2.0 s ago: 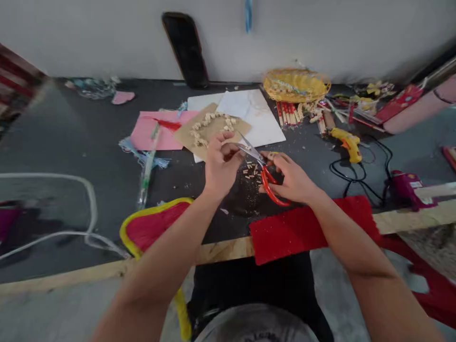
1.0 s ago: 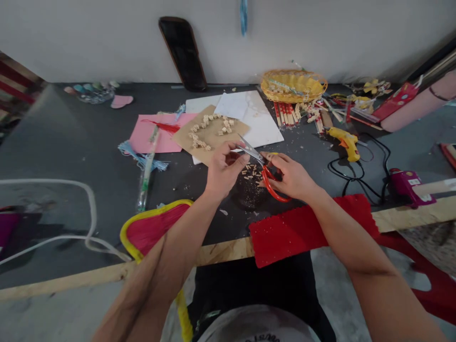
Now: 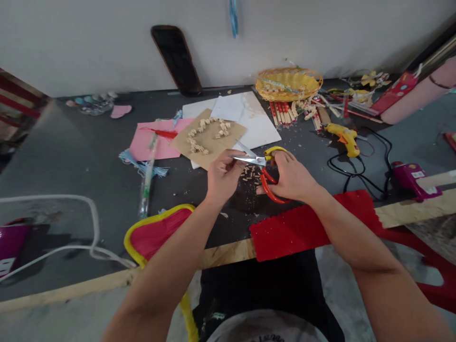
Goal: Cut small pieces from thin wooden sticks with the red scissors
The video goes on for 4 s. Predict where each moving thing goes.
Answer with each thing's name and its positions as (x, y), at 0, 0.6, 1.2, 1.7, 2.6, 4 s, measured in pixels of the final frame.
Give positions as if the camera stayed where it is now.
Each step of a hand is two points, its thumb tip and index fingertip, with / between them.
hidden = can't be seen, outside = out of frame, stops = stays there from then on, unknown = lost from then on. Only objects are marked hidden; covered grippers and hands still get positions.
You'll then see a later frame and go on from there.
right hand: (256, 189)/(267, 161) (254, 183)/(266, 169) (256, 187)/(267, 167) (256, 185)/(268, 170) (257, 184)/(269, 166) (261, 181)/(276, 169)

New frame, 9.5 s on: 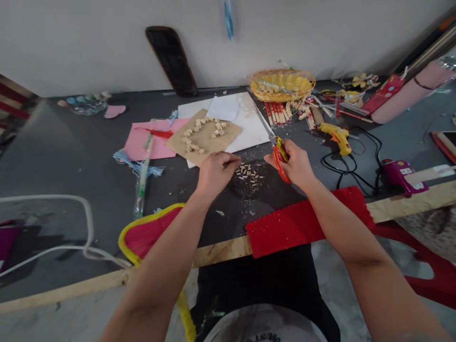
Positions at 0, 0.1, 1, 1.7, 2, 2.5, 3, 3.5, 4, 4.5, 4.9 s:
red and yellow handled scissors: (275, 144) (275, 144) (272, 147) (272, 146) (271, 146) (272, 147) (282, 141) (281, 138) (280, 141) stops
left hand: (239, 161)/(241, 163) (240, 161)/(239, 164) (239, 168)/(246, 170) (235, 169)/(244, 170) (239, 169)/(246, 170) (233, 167)/(245, 168) (236, 162)/(245, 161) (253, 165)/(257, 155) (228, 173)/(228, 175) (207, 189)/(209, 176) (185, 198)/(185, 183)
right hand: (266, 158)/(278, 156) (266, 159)/(278, 156) (263, 162)/(277, 158) (263, 161)/(277, 158) (265, 161)/(277, 157) (263, 161)/(277, 158) (270, 151)/(282, 152) stops

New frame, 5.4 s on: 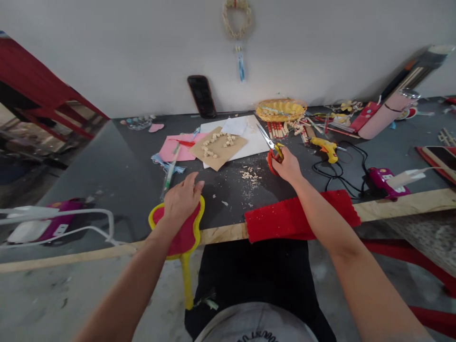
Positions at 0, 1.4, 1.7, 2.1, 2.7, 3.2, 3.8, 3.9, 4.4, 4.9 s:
left hand: (201, 182)/(196, 173) (233, 155)/(233, 144) (226, 154)/(229, 145) (225, 153)/(231, 149) (227, 153)/(233, 150) (240, 172)/(244, 170) (241, 173)/(246, 172) (242, 174)/(246, 174) (245, 171)/(249, 171) (246, 168)/(248, 172)
right hand: (269, 158)/(276, 157) (267, 165)/(273, 156) (270, 163)/(278, 156) (268, 164)/(280, 164) (293, 156)/(292, 155) (266, 177)/(263, 173) (260, 171)/(256, 173) (261, 172)/(257, 173) (253, 171)/(255, 174) (248, 170)/(246, 172)

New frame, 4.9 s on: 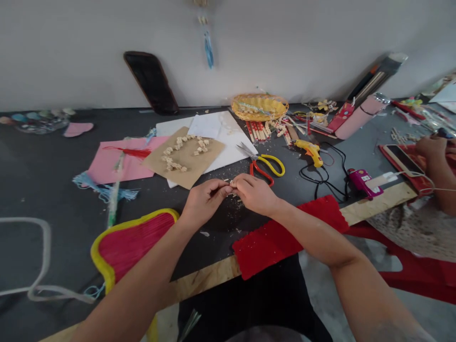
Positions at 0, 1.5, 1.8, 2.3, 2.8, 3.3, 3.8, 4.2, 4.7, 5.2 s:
red and yellow handled scissors: (257, 160) (258, 158) (264, 151) (238, 183) (237, 186) (240, 178) (236, 187) (238, 187) (243, 174) (248, 170)
short thin wooden stick: (231, 185) (225, 182) (224, 180) (211, 179) (209, 181) (212, 176) (212, 180) (213, 180) (217, 180) (220, 182)
left hand: (231, 188)/(232, 190) (226, 186)/(220, 183) (223, 182)/(222, 178) (215, 179)/(213, 178) (217, 180)/(213, 183) (213, 176)/(216, 182) (217, 180)/(216, 187) (218, 179)/(216, 187) (220, 182)/(218, 180) (221, 183)/(217, 182)
right hand: (233, 189)/(229, 189) (261, 170)/(264, 161) (254, 163)/(265, 139) (234, 207)/(232, 174) (234, 208)/(230, 177) (236, 200)/(235, 171) (234, 209)/(231, 179) (232, 206)/(231, 181) (239, 189)/(242, 167) (242, 183)/(245, 162)

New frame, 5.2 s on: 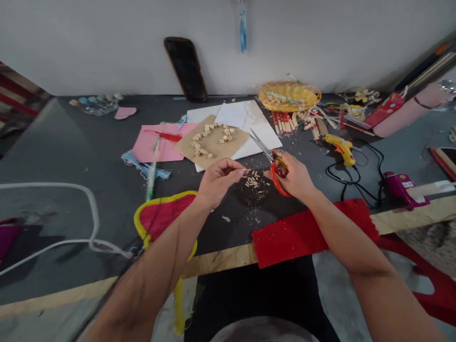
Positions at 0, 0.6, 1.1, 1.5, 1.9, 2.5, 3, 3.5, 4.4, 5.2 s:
red and yellow handled scissors: (273, 161) (271, 160) (278, 158) (282, 153) (283, 153) (284, 152) (282, 153) (282, 156) stops
left hand: (246, 171)/(242, 170) (240, 176)/(249, 178) (240, 176)/(247, 174) (241, 172)/(247, 168) (247, 169)/(248, 172) (249, 173)/(251, 173) (243, 170)/(244, 172) (247, 176)/(250, 177) stops
right hand: (265, 173)/(270, 152) (264, 174)/(268, 154) (270, 167)/(275, 150) (274, 162)/(279, 147) (276, 163)/(280, 146) (283, 163)/(284, 144) (282, 163)/(282, 149) (280, 163)/(280, 155) (343, 168)/(348, 157) (347, 167)/(346, 157)

